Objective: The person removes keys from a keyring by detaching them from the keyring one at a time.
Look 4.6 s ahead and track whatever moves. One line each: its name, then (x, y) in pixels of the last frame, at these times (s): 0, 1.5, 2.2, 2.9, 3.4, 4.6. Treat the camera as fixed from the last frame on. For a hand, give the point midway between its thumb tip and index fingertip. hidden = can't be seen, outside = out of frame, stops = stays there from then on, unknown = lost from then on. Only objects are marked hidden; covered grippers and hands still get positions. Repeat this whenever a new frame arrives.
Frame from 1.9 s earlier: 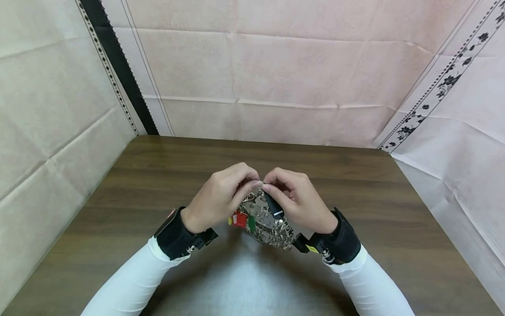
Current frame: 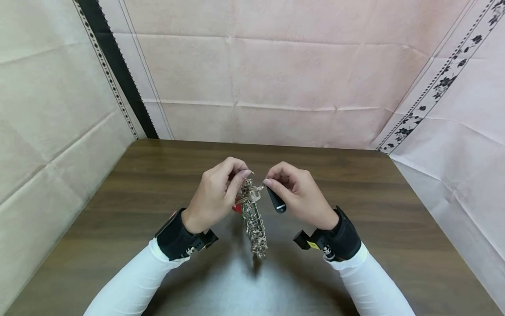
key with black tag: (273, 197) (293, 187) (299, 188) (304, 189) (305, 191) hidden
right hand: (264, 182) (292, 179) (296, 178) (302, 178) (305, 178) (276, 173)

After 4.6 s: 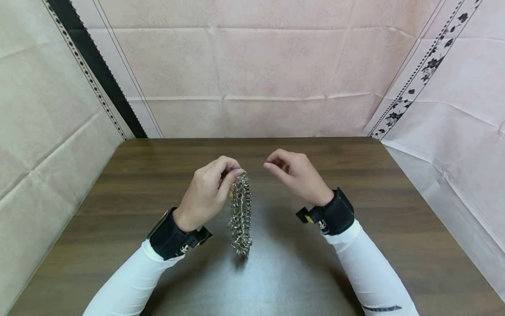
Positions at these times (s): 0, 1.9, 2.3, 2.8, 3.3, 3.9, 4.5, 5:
large metal keyring with many small rings and tagged keys: (241, 213) (267, 213) (266, 212) (269, 211) (269, 208) (254, 211) (250, 213) (246, 217)
key with red tag: hidden hidden hidden (243, 203) (241, 193) (236, 194) stops
left hand: (239, 173) (249, 190) (246, 186) (246, 187) (239, 179) (235, 174) (238, 175) (240, 177)
right hand: (265, 166) (267, 176) (267, 175) (268, 174) (268, 174) (258, 186) (252, 197) (243, 219)

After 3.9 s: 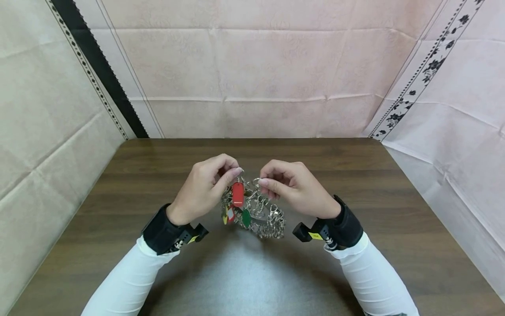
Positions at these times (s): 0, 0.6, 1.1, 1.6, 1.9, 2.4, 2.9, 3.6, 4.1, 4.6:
large metal keyring with many small rings and tagged keys: (256, 210) (251, 212) (248, 216) (253, 219) (255, 220) (257, 219) stops
key with red tag: (238, 193) (235, 194) (235, 195) (238, 200) (240, 201) (244, 196) (246, 200) (249, 202) (246, 198) (244, 198)
left hand: (237, 173) (240, 174) (242, 176) (246, 181) (248, 182) (248, 180) (254, 186) (251, 186) (249, 179) (249, 178)
right hand: (260, 185) (254, 196) (244, 218) (249, 186) (250, 191) (251, 187) (258, 183) (258, 187) (256, 182) (255, 180)

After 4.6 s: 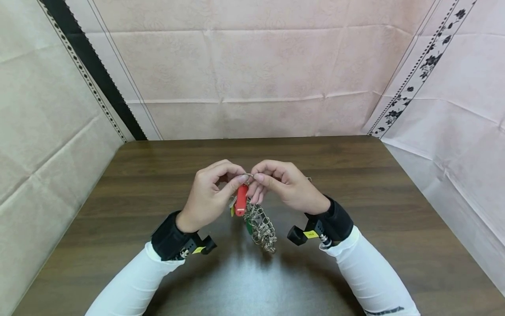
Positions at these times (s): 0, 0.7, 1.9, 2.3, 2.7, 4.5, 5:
key with red tag: (241, 199) (239, 197) (257, 196) (255, 201) (254, 200) (263, 195) (262, 194)

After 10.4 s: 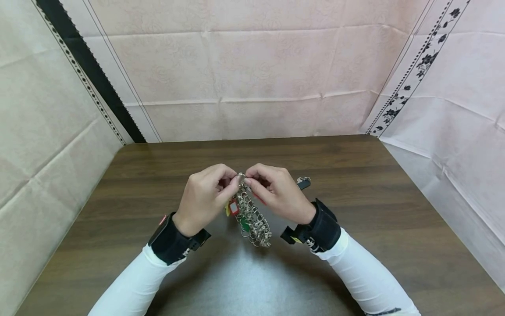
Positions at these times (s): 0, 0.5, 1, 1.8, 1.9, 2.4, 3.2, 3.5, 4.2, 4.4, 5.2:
large metal keyring with many small rings and tagged keys: (250, 215) (252, 216) (248, 214) (244, 215) (243, 214) (237, 212) (235, 218) (233, 211) (236, 214) (236, 214) (243, 214)
key with red tag: hidden hidden hidden (257, 200) (256, 201) (258, 197) (278, 175) (282, 175) (284, 179) (286, 182) (292, 184)
right hand: (244, 183) (244, 185) (245, 185) (246, 186) (245, 187) (251, 182) (275, 166) (280, 166) (284, 173) (290, 174) (298, 179)

